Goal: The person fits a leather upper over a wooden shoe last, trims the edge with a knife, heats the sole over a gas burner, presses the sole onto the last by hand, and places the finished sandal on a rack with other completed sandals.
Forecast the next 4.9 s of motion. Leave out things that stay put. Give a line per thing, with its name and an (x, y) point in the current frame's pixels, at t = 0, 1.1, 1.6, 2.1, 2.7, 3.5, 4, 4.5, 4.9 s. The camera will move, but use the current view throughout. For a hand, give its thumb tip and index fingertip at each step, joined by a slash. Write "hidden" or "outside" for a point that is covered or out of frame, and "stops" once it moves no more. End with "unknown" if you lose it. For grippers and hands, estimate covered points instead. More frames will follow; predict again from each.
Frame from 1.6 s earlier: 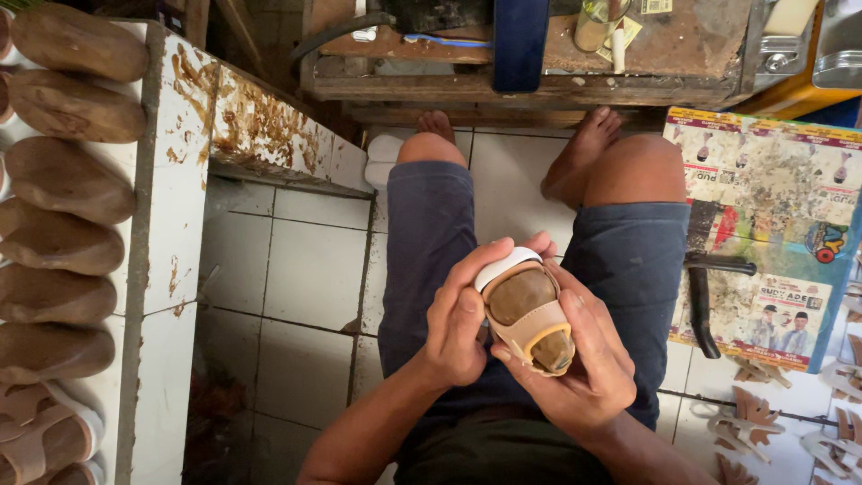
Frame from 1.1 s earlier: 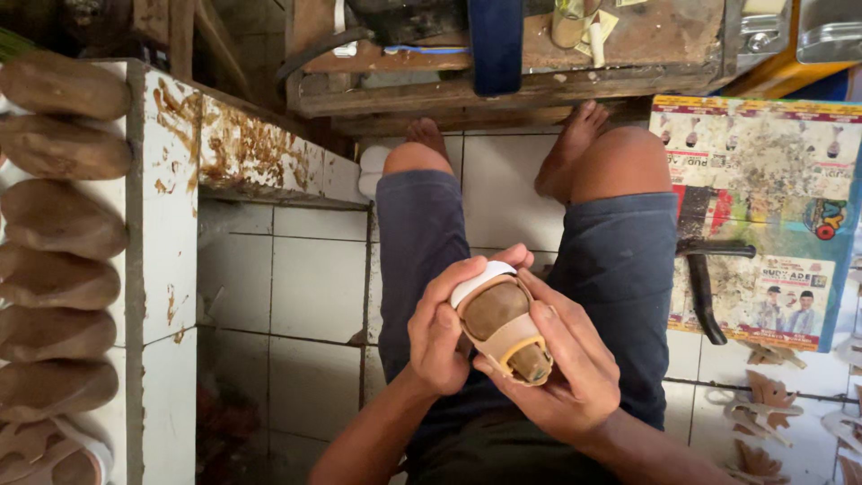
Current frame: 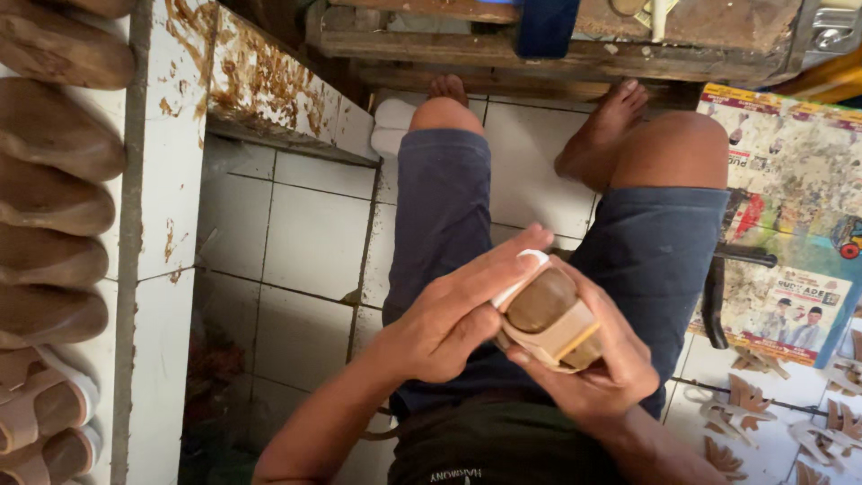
tan sandal with white sole on a wooden last: (548, 314) (561, 396) (547, 398) (547, 402) (528, 331) (526, 291) (536, 266) (603, 144) (596, 145)
left hand: (491, 310)/(523, 253) (526, 352)/(561, 345) (504, 353)/(541, 350) (507, 358)/(542, 355) (519, 310)/(534, 275) (526, 282)/(524, 230) (538, 270)/(545, 191) (606, 181)/(620, 88) (609, 161)/(614, 97)
right hand: (511, 343)/(581, 271) (572, 416)/(595, 355) (553, 403)/(588, 354) (549, 403)/(588, 356) (582, 378)/(596, 308) (569, 337)/(594, 236) (558, 368)/(564, 258) (634, 177)/(680, 137) (624, 170)/(639, 136)

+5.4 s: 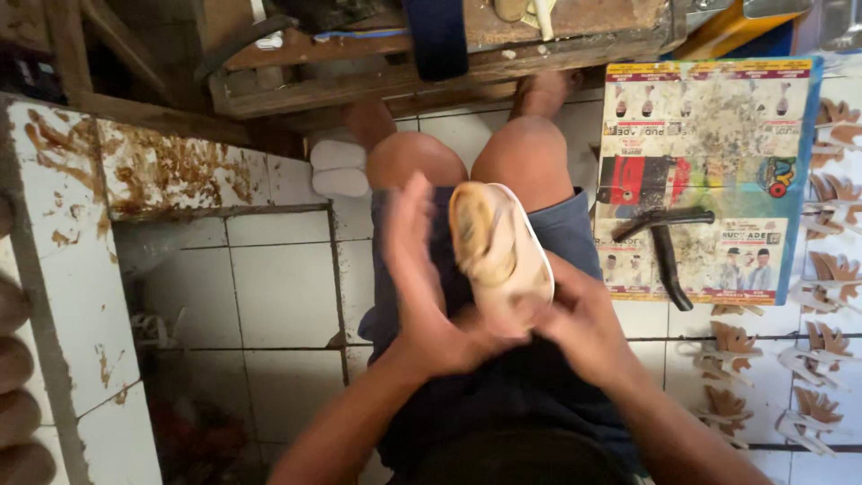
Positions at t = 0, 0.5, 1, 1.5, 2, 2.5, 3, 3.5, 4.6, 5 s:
tan sandal with white sole on a wooden last: (500, 256) (489, 313) (483, 299) (563, 301) (478, 270) (491, 275) (491, 278) (497, 271) (493, 256) (540, 305)
black cobbler's hammer: (661, 236) (661, 236) (661, 236) (661, 236) (661, 236) (688, 249) (634, 252) (645, 299) (644, 333) (698, 319)
left hand: (514, 321)/(412, 203) (484, 325)/(484, 248) (500, 312)/(483, 242) (511, 270)/(528, 250) (447, 245)/(464, 194) (478, 263)/(484, 213) (492, 272)/(502, 226) (497, 255)/(496, 214) (456, 220)/(476, 189) (433, 218)/(500, 240)
right hand: (513, 312)/(514, 258) (530, 306)/(523, 259) (541, 302)/(530, 257) (592, 348)/(570, 226) (639, 247)/(668, 197) (689, 226)/(637, 215) (565, 267)/(543, 248) (572, 295)/(556, 266) (606, 335)/(575, 304) (683, 300)/(620, 268)

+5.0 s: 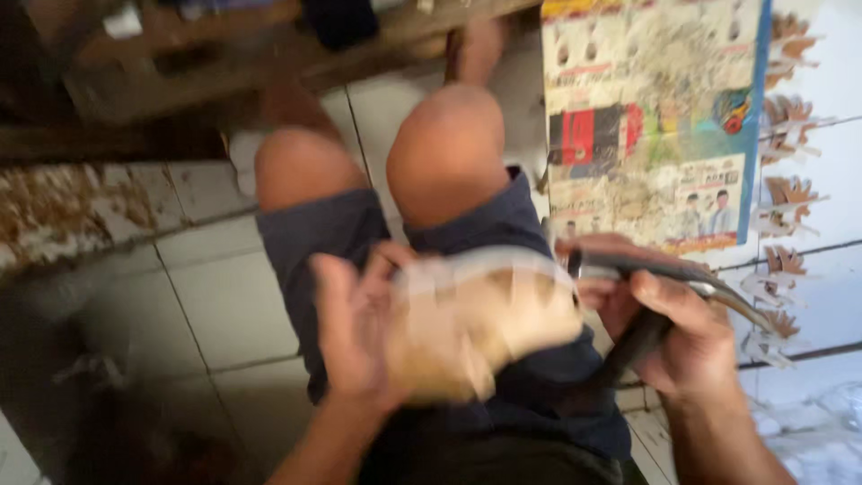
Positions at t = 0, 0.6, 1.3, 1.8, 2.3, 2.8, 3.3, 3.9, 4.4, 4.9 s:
tan sandal with white sole on a wooden last: (478, 321) (467, 322) (446, 329) (447, 316) (445, 306) (435, 296) (429, 293) (436, 298) (436, 306) (441, 304)
black cobbler's hammer: (659, 294) (578, 237) (564, 225) (583, 291) (590, 319) (567, 339) (552, 296) (553, 270) (558, 257) (565, 237)
left hand: (329, 241)/(425, 246) (488, 365)/(472, 294) (451, 318)/(456, 278) (436, 282)/(451, 266) (426, 271)/(445, 250) (436, 275)/(443, 247) (435, 273)/(436, 241) (439, 275)/(438, 243) (434, 275)/(439, 242) (460, 296)/(449, 263)
right hand: (641, 278)/(571, 244) (544, 290)/(510, 284) (533, 275)/(504, 257) (539, 338)/(510, 313) (554, 347)/(522, 322) (516, 346)/(500, 315) (504, 320)/(488, 291) (518, 294)/(504, 262) (513, 291)/(493, 255) (530, 278)/(507, 253)

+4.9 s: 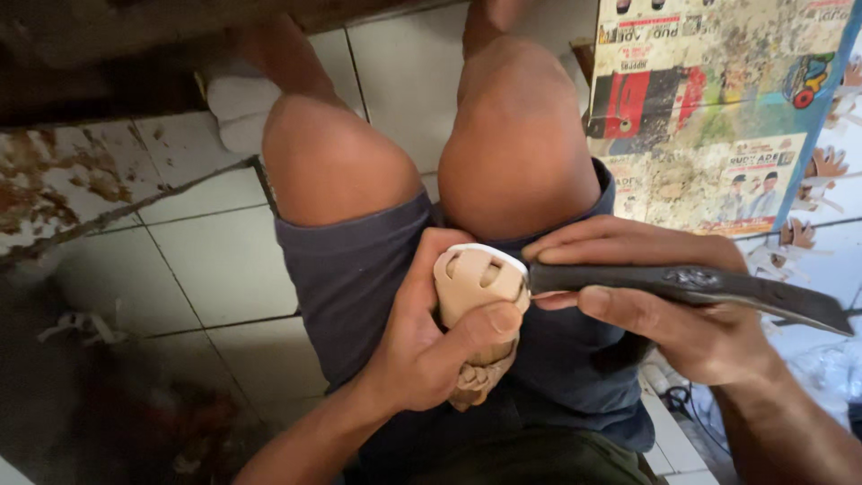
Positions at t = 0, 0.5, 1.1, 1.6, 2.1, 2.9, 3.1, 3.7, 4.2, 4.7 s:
tan sandal with white sole on a wooden last: (481, 317) (481, 322) (510, 312) (429, 307) (388, 257) (491, 455) (409, 309) (403, 475) (449, 462) (484, 292)
black cobbler's hammer: (681, 288) (689, 306) (709, 239) (758, 214) (747, 407) (831, 442) (841, 478) outside outside (747, 343)
left hand: (505, 311)/(488, 265) (505, 308)/(491, 268) (543, 345)/(509, 277) (355, 408)/(245, 206) (375, 286)/(195, 98) unknown
right hand: (593, 299)/(562, 262) (577, 320)/(551, 276) (606, 309)/(559, 284) (709, 207)/(650, 200) (772, 451)/(632, 296) (758, 424)/(750, 296) outside/(702, 359) outside/(654, 368) outside/(682, 398) (627, 341)/(601, 289)

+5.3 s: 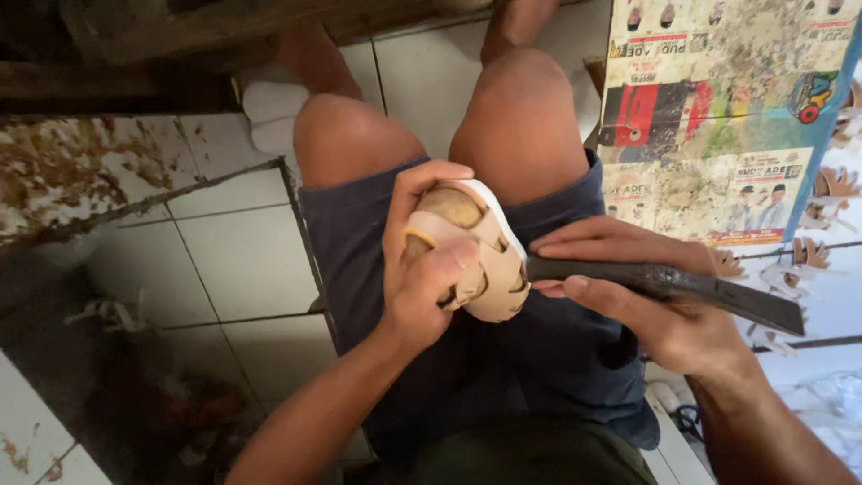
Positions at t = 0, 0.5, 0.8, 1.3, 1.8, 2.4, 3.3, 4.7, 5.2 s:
tan sandal with white sole on a wooden last: (467, 248) (464, 259) (469, 263) (474, 262) (487, 255) (583, 270) (575, 376) (482, 193) (495, 374)
black cobbler's hammer: (656, 284) (652, 254) (661, 270) (659, 244) (714, 214) (673, 172) (670, 183) stops
left hand: (464, 253)/(461, 173) (479, 259)/(479, 197) (481, 261)/(489, 197) (480, 279)/(484, 208) (497, 326)/(486, 189) (636, 341)/(604, 190) (629, 443)/(623, 338) (481, 229)/(482, 158) (413, 397)/(528, 282)
right hand: (578, 283)/(553, 257) (558, 273)/(531, 249) (570, 283)/(544, 254) (590, 258)/(557, 234) (628, 232)/(589, 207) (639, 201)/(661, 149) (567, 433)/(576, 288) (501, 199)/(488, 128) (560, 310)/(498, 239)

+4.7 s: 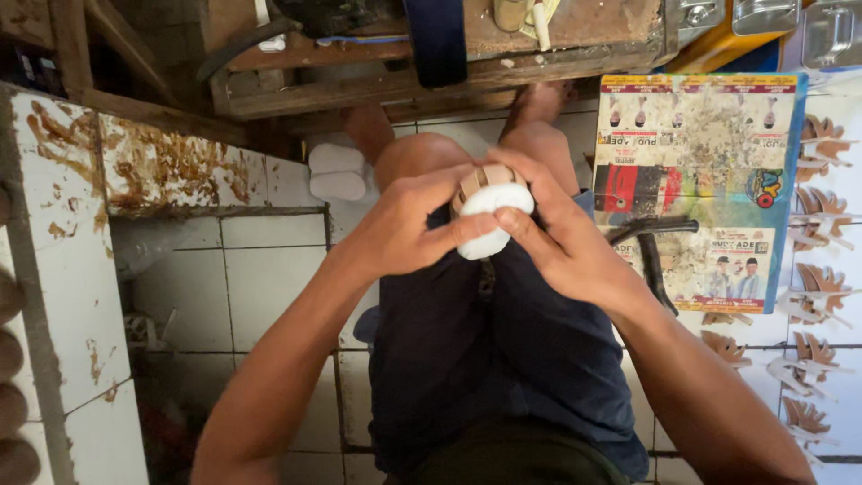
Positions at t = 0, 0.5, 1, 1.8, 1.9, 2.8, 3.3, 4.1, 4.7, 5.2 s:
tan sandal with white sole on a wooden last: (490, 209) (488, 325) (460, 268) (528, 327) (530, 326) (562, 312) (538, 316) (553, 334) (746, 223) (739, 228)
left hand: (486, 226)/(492, 185) (428, 313)/(517, 260) (446, 295)/(419, 204) (557, 348)/(509, 282) (559, 345)/(503, 295) (509, 270)/(550, 233) (528, 333)/(508, 253) (541, 359)/(550, 281) (489, 292)/(497, 243) (494, 287)/(505, 255)
right hand: (504, 217)/(497, 168) (538, 280)/(498, 234) (529, 308)/(498, 245) (552, 414)/(531, 286) (555, 418)/(524, 291) (616, 391)/(541, 308) (552, 402)/(580, 273) (568, 408)/(580, 297) (781, 218)/(753, 211) (752, 256)/(819, 240)

